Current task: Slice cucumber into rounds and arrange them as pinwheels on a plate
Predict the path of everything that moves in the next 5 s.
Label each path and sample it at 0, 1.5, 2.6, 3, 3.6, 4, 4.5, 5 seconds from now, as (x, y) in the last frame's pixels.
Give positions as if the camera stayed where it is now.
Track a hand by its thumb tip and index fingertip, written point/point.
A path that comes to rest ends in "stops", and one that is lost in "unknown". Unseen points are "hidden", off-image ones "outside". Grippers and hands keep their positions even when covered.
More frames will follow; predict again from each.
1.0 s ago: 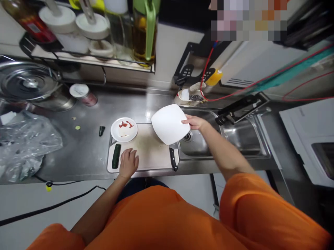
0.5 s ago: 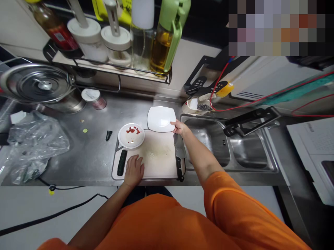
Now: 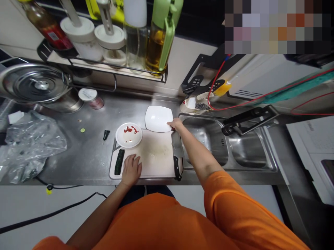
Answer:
black-handled kitchen knife: (175, 156) (166, 153) (164, 151) (163, 150) (167, 160) stops
long dark green cucumber piece: (119, 162) (155, 159) (153, 157) (157, 158) stops
left hand: (140, 163)/(140, 157) (156, 162)/(158, 155) (156, 159)/(157, 151) (160, 159)/(162, 154) stops
right hand: (166, 123)/(169, 123) (174, 167)/(171, 164) (175, 165)/(170, 161) (172, 160)/(167, 157) (180, 173)/(174, 167) (181, 174)/(174, 169) (181, 173)/(174, 169) (180, 171)/(173, 168)

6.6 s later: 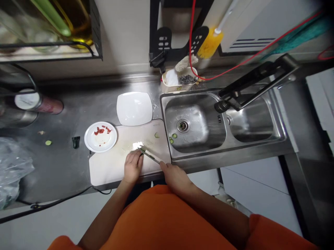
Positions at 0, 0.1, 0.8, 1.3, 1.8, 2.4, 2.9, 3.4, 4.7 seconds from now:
black-handled kitchen knife: (153, 157) (153, 157) (152, 155) (147, 151) (150, 151) (154, 158) (153, 157) (149, 153) (155, 159)
right hand: (169, 171)/(162, 166) (169, 172)/(162, 166) (167, 168)/(161, 166) (160, 162)/(155, 160) (165, 165)/(159, 160) (170, 173)/(163, 168) (169, 172)/(162, 168) (162, 165)/(157, 163) (169, 174)/(163, 170)

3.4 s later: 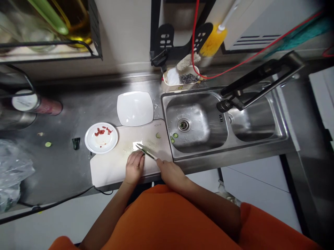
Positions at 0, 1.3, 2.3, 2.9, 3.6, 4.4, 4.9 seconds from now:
black-handled kitchen knife: (150, 154) (156, 160) (149, 155) (146, 149) (153, 157) (151, 156) (145, 150)
right hand: (164, 166)/(159, 164) (172, 175)/(164, 171) (163, 167)/(158, 164) (158, 160)/(153, 158) (168, 173)/(162, 169) (165, 170)/(159, 167) (157, 162)/(152, 159)

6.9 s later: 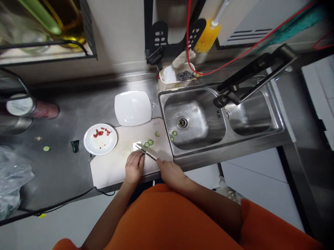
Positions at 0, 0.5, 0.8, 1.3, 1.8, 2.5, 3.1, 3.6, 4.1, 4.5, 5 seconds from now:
black-handled kitchen knife: (150, 154) (145, 149) (152, 147) (154, 156) (153, 156) (145, 150) (152, 149) (153, 157) (152, 157) (150, 155) (146, 150)
right hand: (164, 166)/(159, 164) (158, 161)/(153, 157) (164, 159)/(159, 156) (168, 170)/(162, 167) (168, 170)/(162, 168) (158, 161)/(153, 160) (165, 163)/(161, 159) (167, 170)/(161, 167) (167, 169)/(161, 167) (163, 167)/(159, 165) (158, 161)/(153, 159)

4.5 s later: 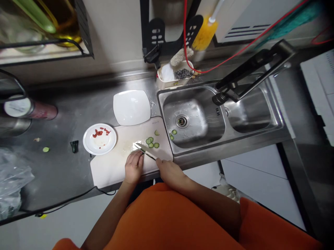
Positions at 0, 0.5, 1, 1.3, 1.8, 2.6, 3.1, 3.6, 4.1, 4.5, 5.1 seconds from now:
black-handled kitchen knife: (150, 153) (146, 149) (149, 147) (156, 144) (156, 145) (165, 151) (162, 153) (161, 149) (153, 157) (153, 155) (149, 155)
long dark green cucumber piece: (139, 155) (139, 154) (127, 160) (101, 166) (100, 171) stops
round cucumber slice: hidden hidden hidden (150, 152) (150, 152) (158, 157) (156, 161) (153, 156) (131, 151) (132, 148) (133, 148)
left hand: (142, 156)/(143, 152) (142, 156)/(144, 151) (128, 161)/(126, 153) (104, 165)/(97, 160) (131, 157)/(126, 151) (152, 138)/(146, 135) (152, 140)/(145, 133) (152, 149)/(146, 141) (130, 153)/(131, 149) (132, 150)/(131, 146) (133, 151)/(133, 145)
right hand: (163, 165)/(159, 164) (158, 160)/(153, 158) (160, 157)/(157, 155) (164, 155)/(161, 147) (167, 153)/(163, 147) (176, 157)/(173, 155) (175, 158)/(171, 157) (171, 154)/(168, 154) (165, 163)/(162, 163) (165, 163)/(163, 163) (161, 164)/(158, 161)

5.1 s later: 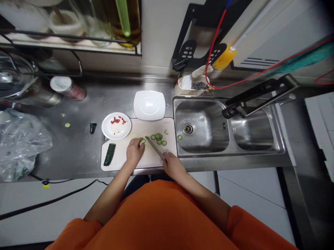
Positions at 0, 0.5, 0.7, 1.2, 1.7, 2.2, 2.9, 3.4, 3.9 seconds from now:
black-handled kitchen knife: (157, 150) (157, 149) (156, 147) (155, 152) (154, 152) (155, 153) (159, 154) (163, 155) (163, 154)
round cucumber slice: (143, 141) (144, 141) (143, 142) (144, 141) (143, 141) (143, 141) (134, 137) stops
left hand: (142, 143)/(143, 139) (143, 144)/(146, 139) (143, 144)/(143, 138) (142, 144)/(142, 140) (142, 144)/(142, 140) (142, 143)/(142, 140) (131, 139)/(132, 137) (152, 139)/(154, 134) (147, 140)/(148, 140)
right hand: (166, 160)/(163, 158) (167, 160)/(163, 156) (166, 160)/(161, 155) (165, 162)/(159, 158) (165, 161)/(159, 158) (167, 165)/(161, 161) (171, 167)/(165, 161) (175, 169)/(169, 164) (175, 168)/(169, 164)

